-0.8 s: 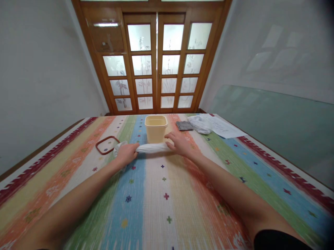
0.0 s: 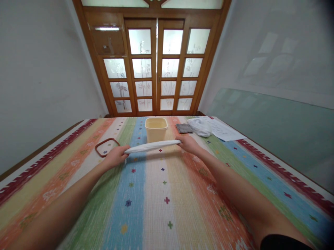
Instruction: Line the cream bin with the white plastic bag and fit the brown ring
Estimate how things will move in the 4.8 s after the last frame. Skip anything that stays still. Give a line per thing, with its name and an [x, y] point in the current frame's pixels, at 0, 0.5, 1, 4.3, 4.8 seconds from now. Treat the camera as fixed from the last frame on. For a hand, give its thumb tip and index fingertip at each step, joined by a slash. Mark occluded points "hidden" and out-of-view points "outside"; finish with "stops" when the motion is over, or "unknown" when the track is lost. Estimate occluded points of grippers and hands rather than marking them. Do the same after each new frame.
white plastic bag: [152, 146] [134, 125] [129, 143] [153, 129] [154, 130]
cream plastic bin: [156, 131] [156, 131] [156, 131] [158, 139] [158, 146]
left hand: [127, 154]/[130, 154] [110, 137]/[110, 138] [143, 138]/[138, 124] [156, 138]/[155, 128] [155, 142]/[152, 141]
right hand: [178, 144]/[178, 144] [167, 119]/[167, 119] [141, 118]/[140, 119] unknown

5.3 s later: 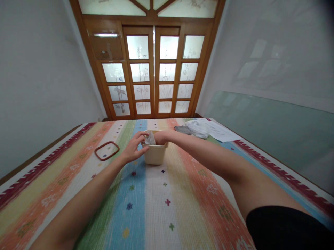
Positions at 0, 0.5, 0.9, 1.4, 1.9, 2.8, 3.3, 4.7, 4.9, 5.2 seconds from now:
white plastic bag: [150, 138] [153, 135] [157, 135] [156, 135] [157, 135] [157, 140] [153, 140] [156, 137] stops
left hand: [149, 146]/[145, 146] [151, 144]/[153, 145] [154, 141]/[155, 132] [145, 135]/[147, 130] [140, 127]/[139, 131] [149, 149]/[151, 143] [147, 144]/[149, 145] [154, 146]/[148, 128] [154, 148]/[144, 127] [156, 148]/[144, 128]
right hand: [156, 146]/[152, 145] [156, 133]/[152, 131] [164, 130]/[158, 131] [168, 134]/[164, 132] [169, 138]/[165, 138] [162, 131]/[160, 132] [156, 152]/[151, 132] [163, 133]/[155, 133] [169, 132]/[158, 134] [168, 133]/[159, 135]

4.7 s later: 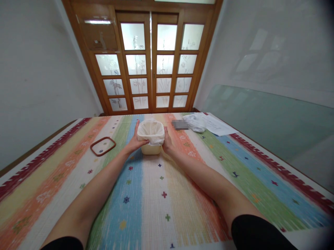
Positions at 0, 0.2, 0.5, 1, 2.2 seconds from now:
left hand: [150, 141]/[144, 123] [150, 142]/[140, 122] [152, 143]/[140, 123] [157, 143]/[140, 122] [141, 125]/[153, 130]
right hand: [159, 128]/[152, 128] [165, 126]/[155, 128] [164, 127]/[155, 129] [163, 134]/[163, 118] [165, 127]/[161, 123]

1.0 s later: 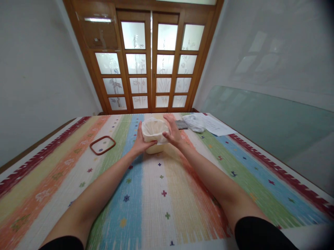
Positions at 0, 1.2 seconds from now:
left hand: [157, 142]/[141, 121] [142, 124]/[154, 129]
right hand: [164, 133]/[164, 117] [166, 126]/[162, 122]

